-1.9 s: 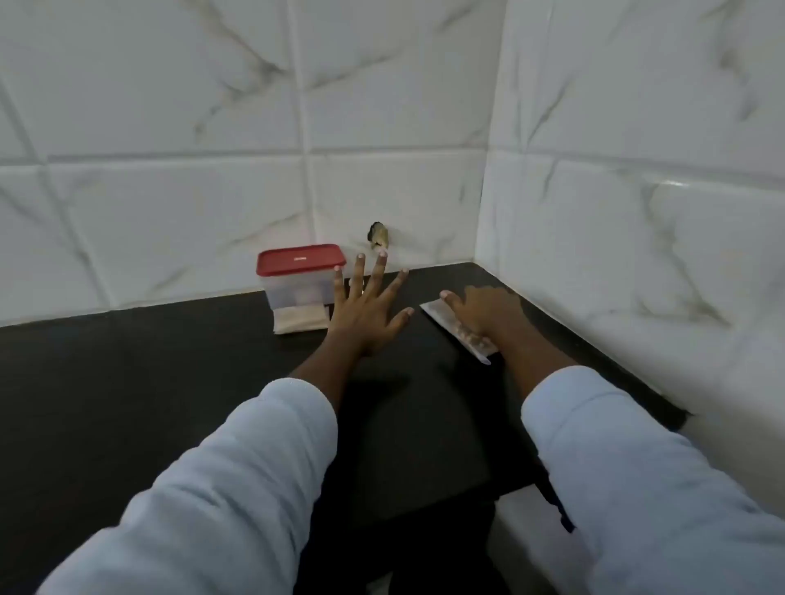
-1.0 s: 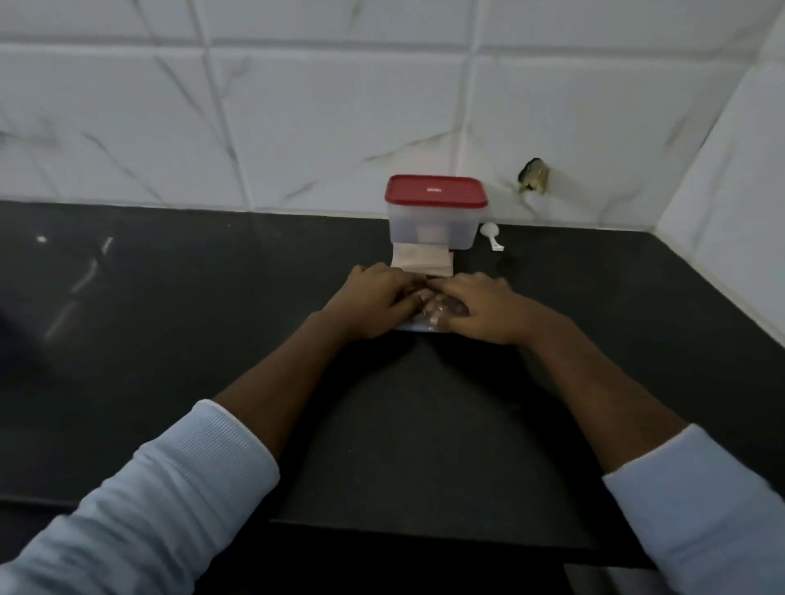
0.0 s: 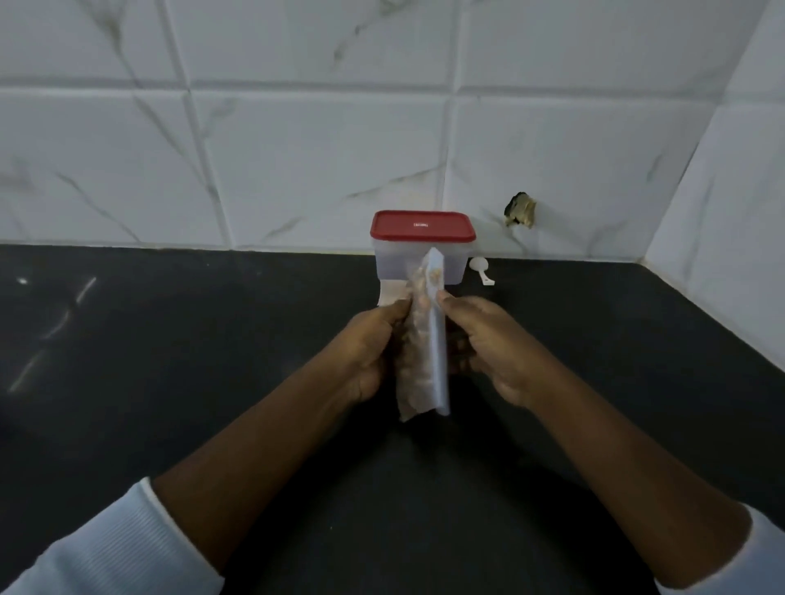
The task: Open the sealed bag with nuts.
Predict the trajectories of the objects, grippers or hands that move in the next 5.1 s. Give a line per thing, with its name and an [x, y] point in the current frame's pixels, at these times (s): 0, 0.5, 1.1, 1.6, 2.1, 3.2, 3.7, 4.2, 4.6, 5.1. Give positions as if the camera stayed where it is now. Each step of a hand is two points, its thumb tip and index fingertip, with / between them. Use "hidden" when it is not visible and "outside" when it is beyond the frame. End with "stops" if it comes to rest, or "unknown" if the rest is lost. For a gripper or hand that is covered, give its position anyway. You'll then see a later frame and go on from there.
clear zip bag of nuts with blue seal: [423, 337] [433, 334] [428, 336] [434, 330] [435, 329] [446, 327] [448, 341] [465, 352] [467, 350] [464, 343]
left hand: [414, 300]/[433, 317] [339, 249]/[380, 291] [388, 304]/[387, 303] [386, 297]/[383, 274] [383, 277]/[381, 240] [451, 264]/[453, 259] [474, 291]/[461, 301] [485, 305]/[455, 302] [457, 280]/[431, 298] [416, 267]/[395, 285]
right hand: [437, 294]/[426, 311] [445, 348]/[431, 311] [463, 323]/[452, 299] [478, 301]/[473, 282] [485, 287]/[484, 276] [506, 255]/[507, 242] [484, 248]/[477, 286] [469, 261]/[461, 288] [481, 271]/[476, 292] [524, 257]/[516, 285]

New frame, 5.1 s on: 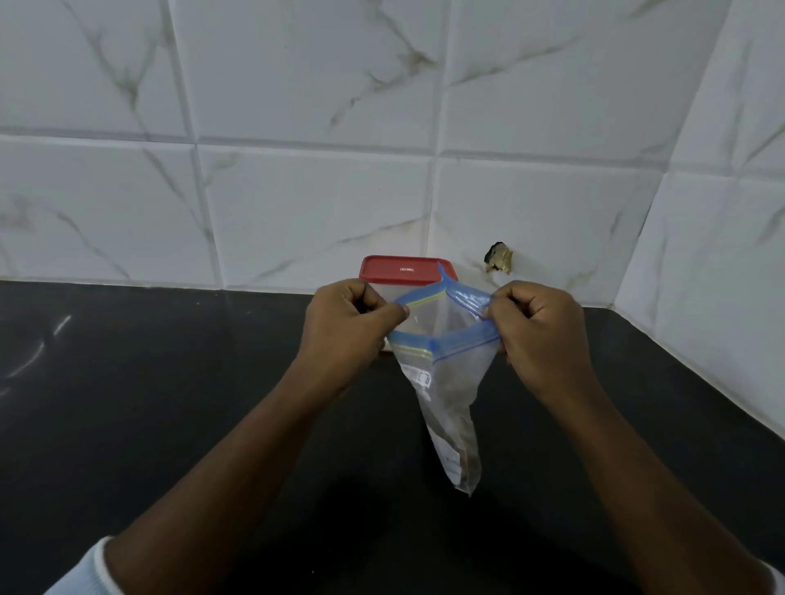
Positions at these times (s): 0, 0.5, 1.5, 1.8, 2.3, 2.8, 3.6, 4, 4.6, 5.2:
clear zip bag of nuts with blue seal: [445, 380] [434, 372] [430, 380] [431, 378] [427, 366] [423, 381] [422, 394] [425, 396] [429, 396] [424, 370]
left hand: [401, 309]/[381, 325] [362, 307]/[356, 307] [378, 318]/[394, 322] [381, 318]/[384, 330] [381, 328]/[381, 308] [356, 308]/[387, 319] [382, 326]/[396, 336] [386, 333]/[397, 339] [383, 340]/[386, 330] [370, 344]/[384, 328]
right hand: [499, 301]/[492, 326] [521, 294]/[519, 319] [487, 311]/[471, 312] [486, 325]/[481, 315] [479, 331]/[498, 289] [498, 319]/[499, 307] [477, 324]/[467, 338] [480, 316]/[469, 339] [485, 347]/[480, 318] [479, 353]/[503, 326]

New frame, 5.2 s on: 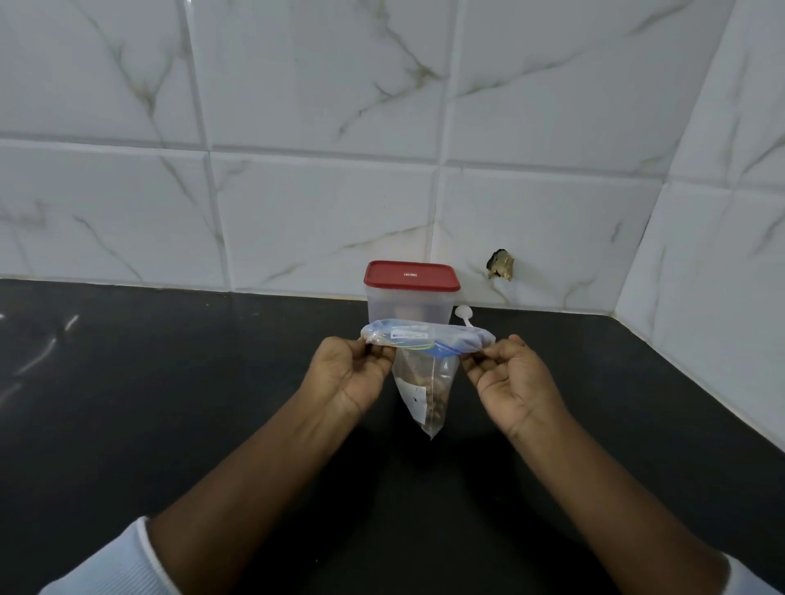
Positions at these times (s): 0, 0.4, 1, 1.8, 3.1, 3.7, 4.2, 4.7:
clear zip bag of nuts with blue seal: [426, 372] [429, 379] [428, 392] [434, 398] [433, 401] [432, 403] [440, 388] [438, 377]
left hand: [374, 346]/[387, 331] [360, 330]/[383, 332] [389, 332]/[388, 343] [378, 334]/[375, 345] [409, 350]/[421, 351] [411, 330]/[407, 347] [395, 363]/[406, 349] [364, 328]/[376, 335]
right hand: [479, 357]/[503, 331] [495, 350]/[497, 334] [464, 343]/[460, 347] [478, 351]/[469, 342] [470, 344]/[463, 324] [460, 363]/[461, 345] [479, 379]/[473, 341] [517, 348]/[504, 345]

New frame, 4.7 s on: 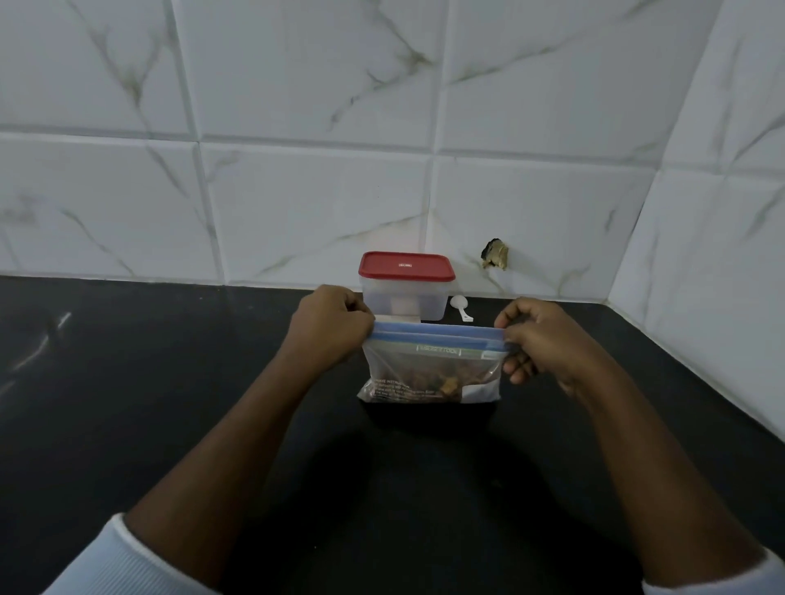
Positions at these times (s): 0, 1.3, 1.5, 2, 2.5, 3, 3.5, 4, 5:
clear zip bag of nuts with blue seal: [434, 366] [435, 376] [437, 376] [432, 367] [435, 384] [439, 383] [445, 388] [449, 391] [442, 396]
left hand: [360, 318]/[372, 325] [382, 335]/[380, 350] [380, 350]/[381, 353] [372, 357]/[357, 341] [368, 364]/[378, 355] [373, 372]/[381, 362] [376, 348]/[382, 355] [408, 345]/[396, 370] [400, 355]/[396, 370]
right hand: [512, 335]/[499, 333] [491, 329]/[495, 336] [491, 350]/[494, 330] [493, 362]/[505, 342] [499, 385]/[494, 361] [501, 402]/[506, 369] [518, 374]/[524, 368] [495, 375]/[492, 382] [493, 365]/[485, 367]

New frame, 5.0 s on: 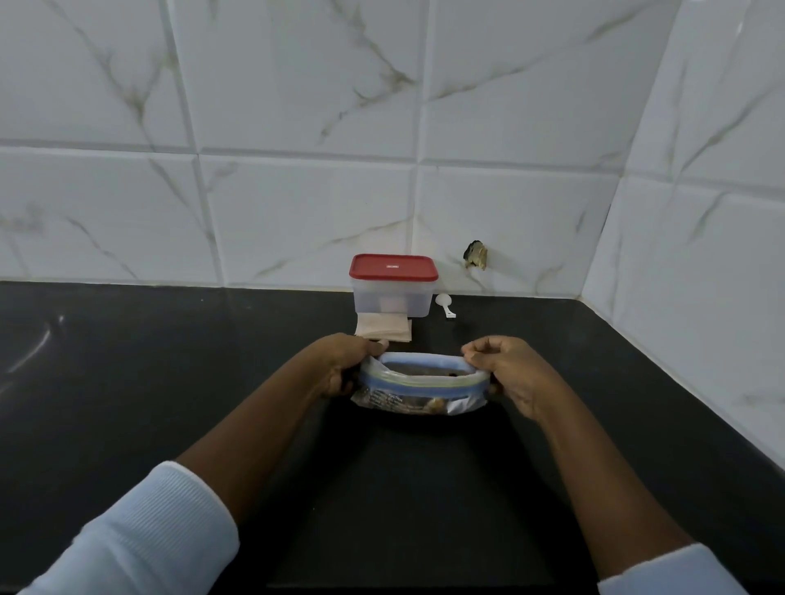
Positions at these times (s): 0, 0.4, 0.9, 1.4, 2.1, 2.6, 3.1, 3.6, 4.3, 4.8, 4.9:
clear zip bag of nuts with blue seal: [424, 384] [423, 388] [427, 389] [428, 391] [420, 390] [417, 387] [418, 392] [426, 392] [425, 402] [412, 406] [414, 406]
left hand: [386, 348]/[383, 362] [371, 366]/[367, 363] [358, 380]/[358, 362] [368, 387]/[372, 375] [356, 378]/[358, 363] [360, 394]/[355, 360] [380, 409]/[394, 388] [380, 400]/[382, 382] [373, 426]/[385, 397] [363, 423]/[374, 398] [358, 415]/[369, 396]
right hand: [468, 356]/[461, 358] [474, 365]/[482, 357] [482, 376]/[495, 363] [485, 380]/[496, 361] [482, 385]/[473, 387] [471, 374]/[464, 381] [472, 396]/[445, 381] [470, 391]/[467, 380] [470, 425]/[458, 406] [471, 420]/[460, 413] [470, 415]/[464, 414]

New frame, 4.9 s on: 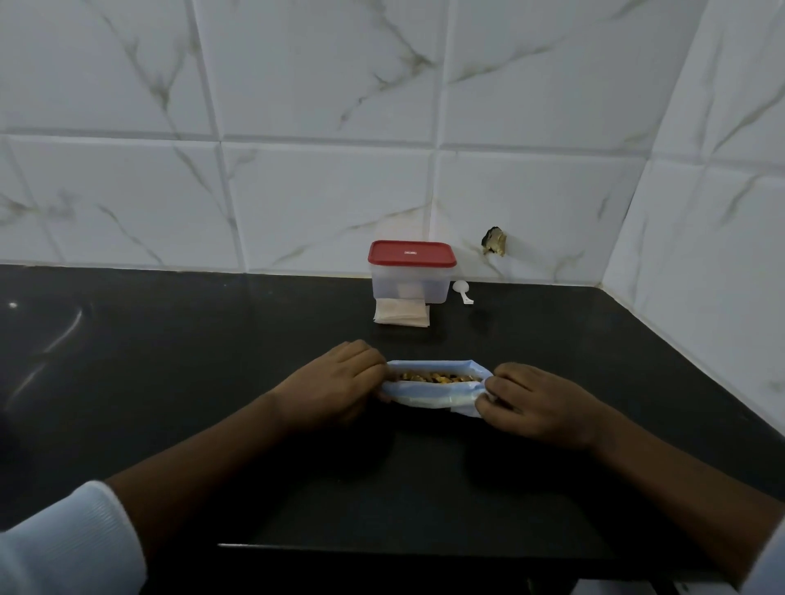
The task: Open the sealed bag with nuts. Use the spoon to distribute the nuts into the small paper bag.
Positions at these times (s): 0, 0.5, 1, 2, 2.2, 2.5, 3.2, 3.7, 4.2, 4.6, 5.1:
clear zip bag of nuts with blue seal: [434, 386] [432, 390] [433, 384] [460, 379] [452, 377] [455, 374] [450, 374] stops
small white plastic spoon: [462, 292] [462, 292] [462, 292] [462, 292] [462, 292] [462, 292] [464, 289] [488, 293] [468, 331] [468, 342] [470, 348]
left hand: [379, 394]/[390, 376] [394, 366]/[399, 349] [399, 340]/[400, 340] [441, 373]/[431, 343] [426, 378]/[423, 327] [420, 369]/[427, 337] [415, 337]/[428, 336] [410, 320]/[416, 332] [383, 304]/[387, 309] [385, 315]/[385, 311] [377, 321]/[379, 287]
right hand: [489, 397]/[483, 395] [470, 359]/[469, 346] [462, 372]/[457, 376] [474, 336]/[477, 349] [471, 353]/[460, 350] [473, 344]/[463, 339] [467, 297]/[471, 299] [521, 274]/[510, 289] [475, 312]/[471, 317] [471, 324]/[466, 332] [485, 322]/[479, 333]

